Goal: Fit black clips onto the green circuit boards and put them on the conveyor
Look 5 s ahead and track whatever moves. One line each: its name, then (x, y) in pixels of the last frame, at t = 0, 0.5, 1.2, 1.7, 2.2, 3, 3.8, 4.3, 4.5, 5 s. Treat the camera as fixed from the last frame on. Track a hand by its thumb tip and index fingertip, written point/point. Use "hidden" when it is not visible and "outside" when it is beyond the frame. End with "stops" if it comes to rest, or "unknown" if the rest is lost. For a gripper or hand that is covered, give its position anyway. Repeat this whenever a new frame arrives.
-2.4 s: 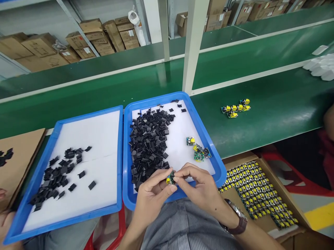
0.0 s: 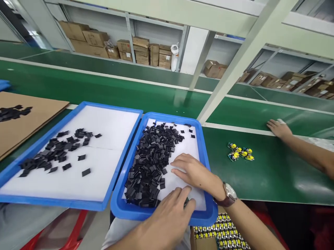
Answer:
green circuit board with yellow transformer: (186, 202) (176, 198) (160, 191) (164, 191) (165, 191) (167, 194) (165, 193) (169, 194) (202, 178) (239, 158)
small black clip: hidden (167, 174) (174, 193) (177, 196) (170, 195) (169, 194) (170, 191) (169, 193) hidden hidden
left hand: (178, 212)/(192, 209) (153, 197)/(162, 188) (162, 197)/(169, 181) (162, 196)/(165, 182) (161, 196)/(166, 183) (164, 203)/(168, 190) (165, 200)/(168, 182) (167, 202)/(170, 181) (171, 201)/(171, 175) (187, 195)/(202, 188)
right hand: (173, 170)/(170, 168) (168, 176)/(170, 181) (175, 197)/(174, 191) (179, 196)/(180, 195) (174, 199)/(173, 196) (173, 199)/(172, 197) (170, 204)/(171, 190) (171, 202)/(172, 193) (206, 180)/(203, 178) (230, 153)/(233, 150)

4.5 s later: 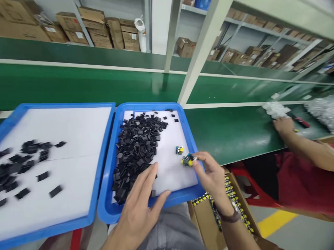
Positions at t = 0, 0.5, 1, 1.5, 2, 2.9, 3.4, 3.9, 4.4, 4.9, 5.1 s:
green circuit board with yellow transformer: (189, 160) (218, 132) (225, 133) stops
green circuit board with yellow transformer: (185, 162) (184, 160) (170, 178) (139, 188) (142, 188) (157, 184) (155, 187) (159, 186) stops
small black clip: hidden hidden hidden (157, 154) (155, 184) (166, 185) (164, 188) stops
left hand: (164, 191)/(158, 167) (179, 179)/(192, 168) (169, 186)/(177, 182) (146, 190)/(150, 182) (149, 185)/(154, 189) (157, 190)/(159, 173) (159, 193)/(158, 177) (158, 194)/(156, 173) (161, 196)/(163, 181) (158, 195)/(163, 180) (158, 194)/(163, 181)
right hand: (194, 161)/(191, 159) (211, 130)/(213, 127) unknown

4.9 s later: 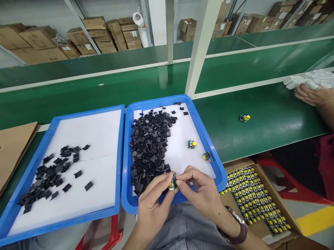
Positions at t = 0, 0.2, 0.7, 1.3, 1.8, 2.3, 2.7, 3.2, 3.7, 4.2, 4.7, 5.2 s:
green circuit board with yellow transformer: (173, 183) (173, 182) (172, 183) (172, 183) (171, 182) (168, 184) (169, 185) (168, 185) (168, 186) (172, 195) (152, 187) (163, 191)
small black clip: (175, 182) (175, 181) (175, 181) (175, 181) (174, 177) (171, 179) (172, 180) (171, 179) (171, 181) (176, 193) (183, 185) (167, 188)
left hand: (172, 189)/(175, 176) (172, 188)/(175, 176) (173, 189)/(174, 177) (172, 188)/(176, 176) (172, 186)/(171, 172) (171, 186)/(168, 174) (171, 186)/(171, 174) (171, 187)/(168, 174) (171, 187)/(170, 176) (175, 199)/(179, 184) (162, 192)/(157, 179) (167, 196)/(163, 183)
right hand: (179, 182)/(177, 185) (179, 181)/(177, 184) (178, 183)/(176, 185) (178, 182)/(175, 183) (179, 186)/(173, 175) (175, 185)/(168, 179) (177, 186)/(171, 180) (176, 187)/(169, 178) (177, 187)/(168, 181) (177, 195)/(178, 190) (181, 188)/(183, 186) (170, 189)/(169, 186)

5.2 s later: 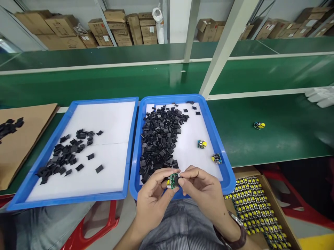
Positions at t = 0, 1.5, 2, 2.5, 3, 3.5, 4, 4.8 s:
green circuit board with yellow transformer: (173, 181) (173, 184) (168, 183) (168, 184) (171, 183) (170, 184) (171, 183) (171, 188)
small black clip: (177, 180) (177, 181) (177, 177) (176, 178) (178, 178) (177, 179) (178, 179) (182, 185)
right hand: (180, 180)/(180, 178) (179, 182)/(179, 183) (181, 188)/(177, 176) (180, 187)/(175, 178) (182, 185)/(176, 176) (181, 189)/(174, 178) (182, 188)/(176, 179) (182, 184)/(184, 184)

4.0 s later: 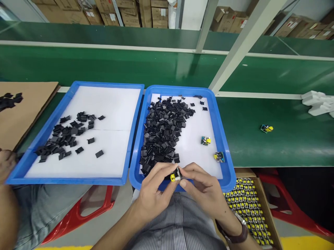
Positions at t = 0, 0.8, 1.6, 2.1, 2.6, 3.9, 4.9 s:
green circuit board with yellow transformer: (175, 176) (177, 177) (177, 177) (181, 177) (175, 176) (259, 127) (259, 127)
green circuit board with yellow transformer: (206, 140) (206, 140) (206, 140) (206, 140) (206, 140) (207, 139) (153, 164)
small black clip: (179, 172) (183, 178) (179, 178) (181, 177) (175, 174) hidden hidden
left hand: (175, 180)/(181, 166) (180, 185)/(182, 171) (176, 182)/(183, 174) (177, 186)/(183, 169) (172, 182)/(174, 169) (197, 146)/(207, 147) (150, 167)/(154, 155)
right hand: (182, 181)/(178, 172) (183, 177)/(184, 177) (182, 180)/(184, 178) (182, 177)/(183, 177) (175, 190)/(171, 179) (213, 128)/(207, 122) (183, 143)/(178, 141)

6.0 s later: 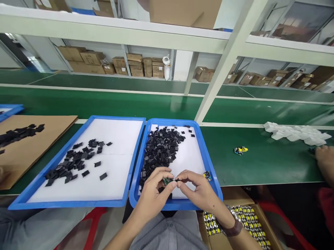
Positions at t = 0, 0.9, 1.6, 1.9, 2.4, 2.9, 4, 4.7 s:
green circuit board with yellow transformer: (166, 182) (173, 186) (173, 173) (175, 168) (177, 178) (170, 186) (170, 188) (176, 193)
small black clip: (177, 181) (183, 186) (182, 174) (187, 174) (182, 181) (174, 188) (173, 189) hidden
left hand: (173, 182)/(175, 181) (182, 185)/(184, 188) (180, 175)/(182, 182) (177, 178)/(179, 164) (173, 181)/(177, 175) (173, 195)/(175, 178) (172, 195)/(176, 180) (176, 199)/(184, 187)
right hand: (178, 182)/(175, 183) (185, 187)/(186, 188) (185, 180)/(184, 175) (189, 177)/(188, 170) (185, 185)/(182, 179) (180, 192)/(174, 187) (178, 190)/(173, 191) (182, 191)/(182, 191)

